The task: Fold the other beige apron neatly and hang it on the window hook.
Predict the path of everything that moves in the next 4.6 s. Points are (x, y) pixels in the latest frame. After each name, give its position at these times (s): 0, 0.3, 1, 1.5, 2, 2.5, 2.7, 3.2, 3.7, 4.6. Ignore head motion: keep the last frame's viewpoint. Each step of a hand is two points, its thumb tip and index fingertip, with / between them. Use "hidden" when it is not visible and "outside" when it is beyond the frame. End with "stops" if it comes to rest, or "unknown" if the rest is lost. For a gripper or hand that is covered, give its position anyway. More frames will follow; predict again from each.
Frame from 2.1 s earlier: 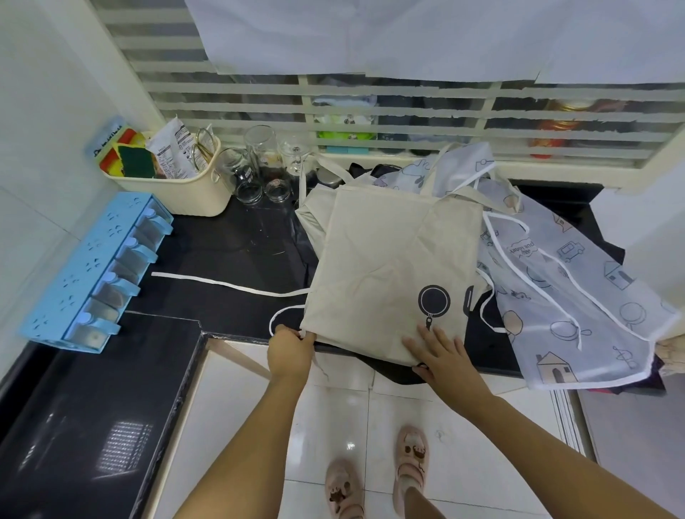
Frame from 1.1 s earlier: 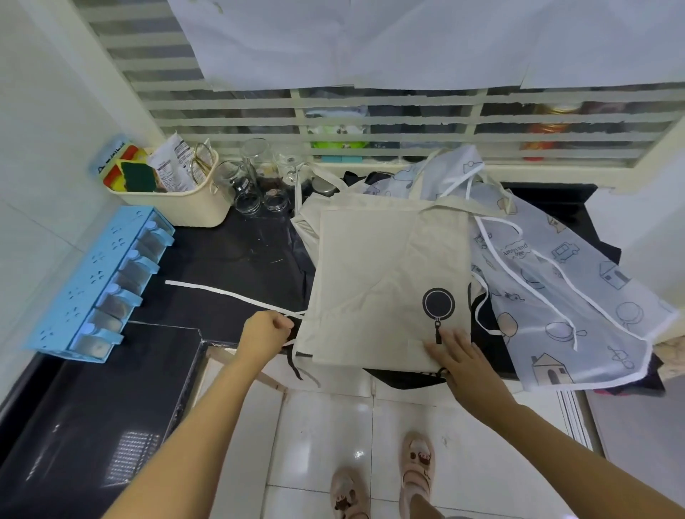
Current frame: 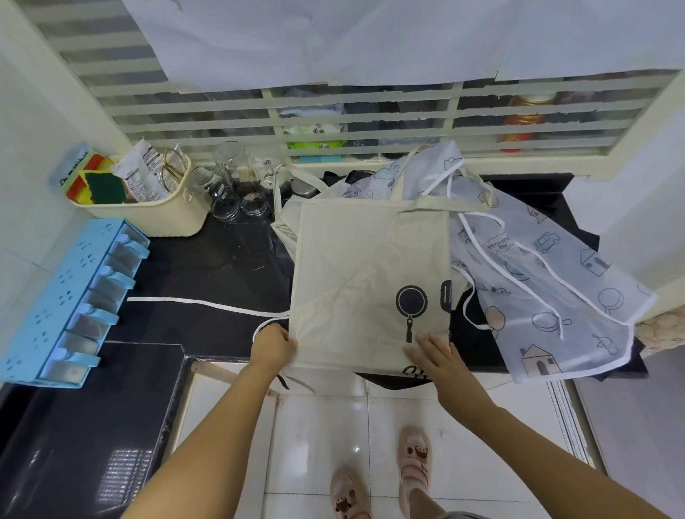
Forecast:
beige apron with black utensil print: (370, 287) (372, 287) (368, 300) (372, 307) (387, 312) (392, 311) (393, 313) (398, 309) (373, 349) (376, 341)
left hand: (287, 341)/(286, 344) (331, 380)/(331, 329) (340, 357)/(362, 342) (341, 285)/(332, 289) (332, 268)/(331, 271) (393, 334)/(376, 306) (409, 331)/(378, 291) (394, 381)/(405, 317) (355, 386)/(364, 350) (277, 289)/(268, 294)
right hand: (449, 398)/(410, 350) (452, 391)/(414, 349) (448, 408)/(426, 337) (438, 347)/(434, 352) (462, 323)/(470, 338) (459, 302)/(475, 307) (447, 298)/(460, 309) (461, 325)/(451, 325) (435, 389)/(429, 389) (450, 365)/(448, 368)

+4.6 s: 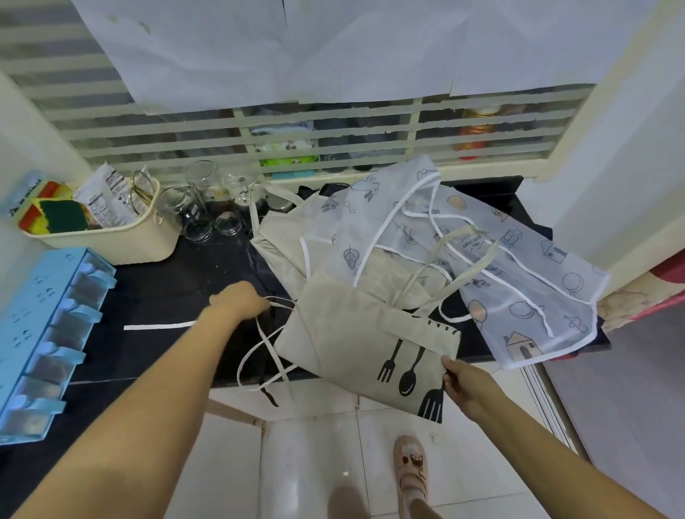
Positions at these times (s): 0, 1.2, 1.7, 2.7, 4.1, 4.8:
beige apron with black utensil print: (368, 345) (362, 358) (359, 352) (362, 343) (354, 355) (351, 353)
left hand: (263, 304)/(253, 311) (344, 311)/(339, 298) (332, 291)/(346, 331) (366, 388)/(363, 316) (363, 415)/(353, 357) (376, 416)/(368, 356)
right hand: (441, 359)/(439, 362) (364, 341)/(375, 350) (344, 298)/(338, 296) (366, 338)/(367, 353) (426, 368)/(413, 370) (410, 367)/(402, 372)

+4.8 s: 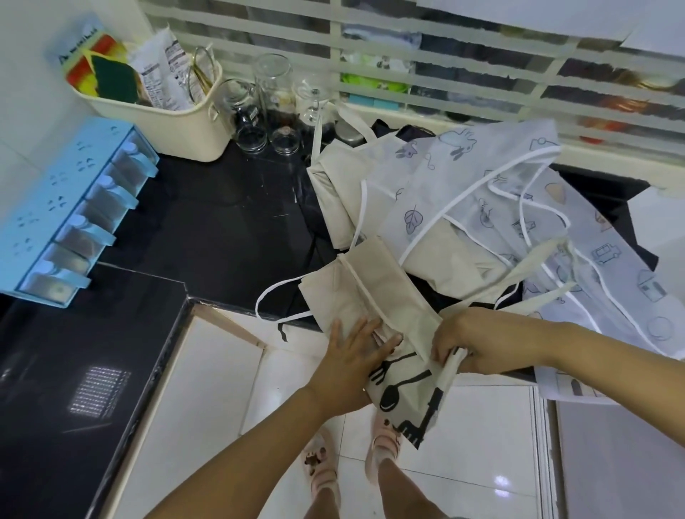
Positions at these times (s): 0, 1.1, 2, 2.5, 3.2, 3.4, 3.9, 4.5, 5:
beige apron with black utensil print: (383, 326) (372, 301) (363, 301) (364, 297) (356, 296) (356, 303) (357, 290) (362, 289) (370, 288)
left hand: (389, 395)/(400, 334) (351, 294)/(308, 255) (322, 275)/(318, 283) (352, 309)/(333, 290) (366, 351)/(339, 304) (342, 348)/(351, 298) (320, 288)/(304, 298) (358, 298)/(329, 265) (352, 324)/(338, 281)
right hand: (449, 366)/(436, 368) (378, 270)/(374, 247) (374, 255)/(372, 262) (369, 254)/(390, 264) (419, 326)/(381, 294) (406, 331)/(378, 308) (384, 274)/(392, 283) (384, 267)/(397, 271) (381, 292)/(396, 280)

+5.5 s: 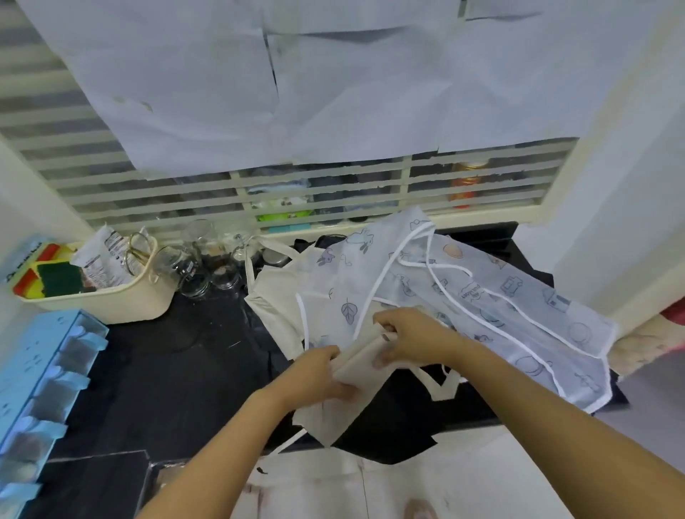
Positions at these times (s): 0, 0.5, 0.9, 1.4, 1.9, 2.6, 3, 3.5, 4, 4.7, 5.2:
beige apron with black utensil print: (353, 377) (452, 269) (566, 224) (621, 186) (601, 184) (546, 206) (505, 227) (524, 208) (516, 229) (489, 228) (480, 236)
left hand: (361, 395)/(344, 376) (449, 244)/(469, 271) (556, 204)/(586, 227) (608, 206)/(630, 211) (596, 193)/(620, 188) (540, 217)/(561, 217) (505, 213)/(525, 229) (504, 203)/(534, 201) (528, 212)/(529, 220) (504, 205)/(509, 223) (486, 223)/(485, 224)
right hand: (375, 366)/(392, 338) (489, 293)/(464, 242) (552, 260)/(553, 213) (614, 209)/(607, 206) (588, 185)/(599, 193) (534, 242)/(536, 205) (500, 247)/(494, 220) (533, 195)/(537, 194) (523, 214)/(543, 229) (529, 216)/(520, 209) (523, 191)/(549, 213)

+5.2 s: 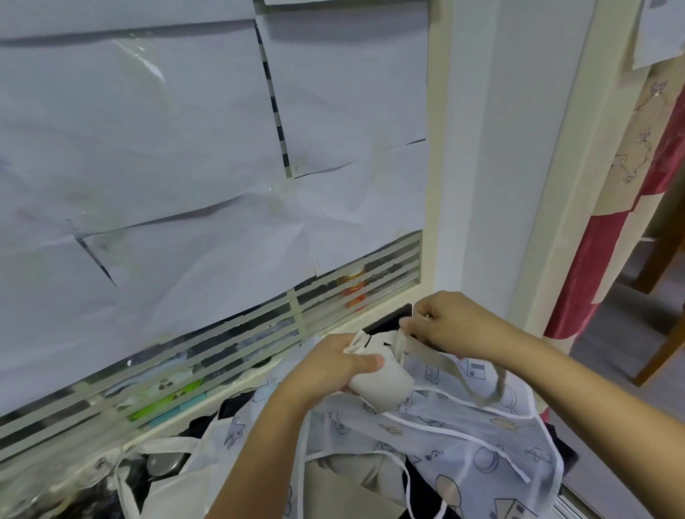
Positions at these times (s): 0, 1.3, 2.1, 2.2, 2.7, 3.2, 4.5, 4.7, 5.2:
beige apron with black utensil print: (381, 375) (337, 321) (428, 374) (455, 393) (431, 404) (397, 348) (395, 332) (403, 327) (400, 325)
left hand: (381, 359)/(381, 355) (324, 314)/(331, 315) (430, 369)/(435, 360) (454, 392)/(453, 379) (431, 420)/(430, 396) (410, 353)/(407, 340) (408, 321)/(400, 295) (414, 318)/(412, 294) (417, 317)/(398, 295)
right hand: (399, 318)/(429, 335) (476, 292)/(423, 276) (447, 304)/(406, 319) (427, 289)/(413, 309) (423, 304)/(430, 320) (402, 323)/(374, 300) (405, 325)/(399, 314) (417, 310)/(414, 309) (414, 293)/(402, 288)

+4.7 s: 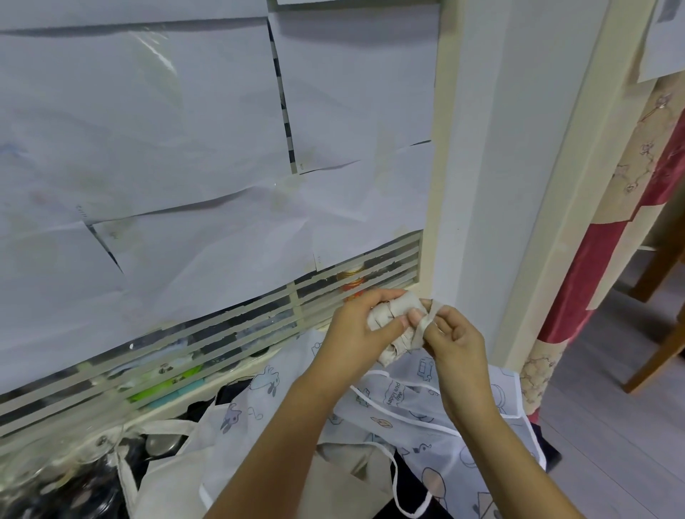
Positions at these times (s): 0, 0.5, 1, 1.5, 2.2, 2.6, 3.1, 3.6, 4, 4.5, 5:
beige apron with black utensil print: (398, 325) (395, 323) (344, 251) (214, 143) outside outside outside outside outside outside outside
left hand: (408, 317)/(408, 294) (411, 316)/(395, 294) (363, 249)/(346, 201) (245, 152)/(215, 131) outside outside outside outside outside outside outside
right hand: (412, 309)/(410, 309) (409, 294)/(399, 287) (355, 243)/(346, 209) (218, 83)/(199, 47) outside outside outside outside outside outside outside

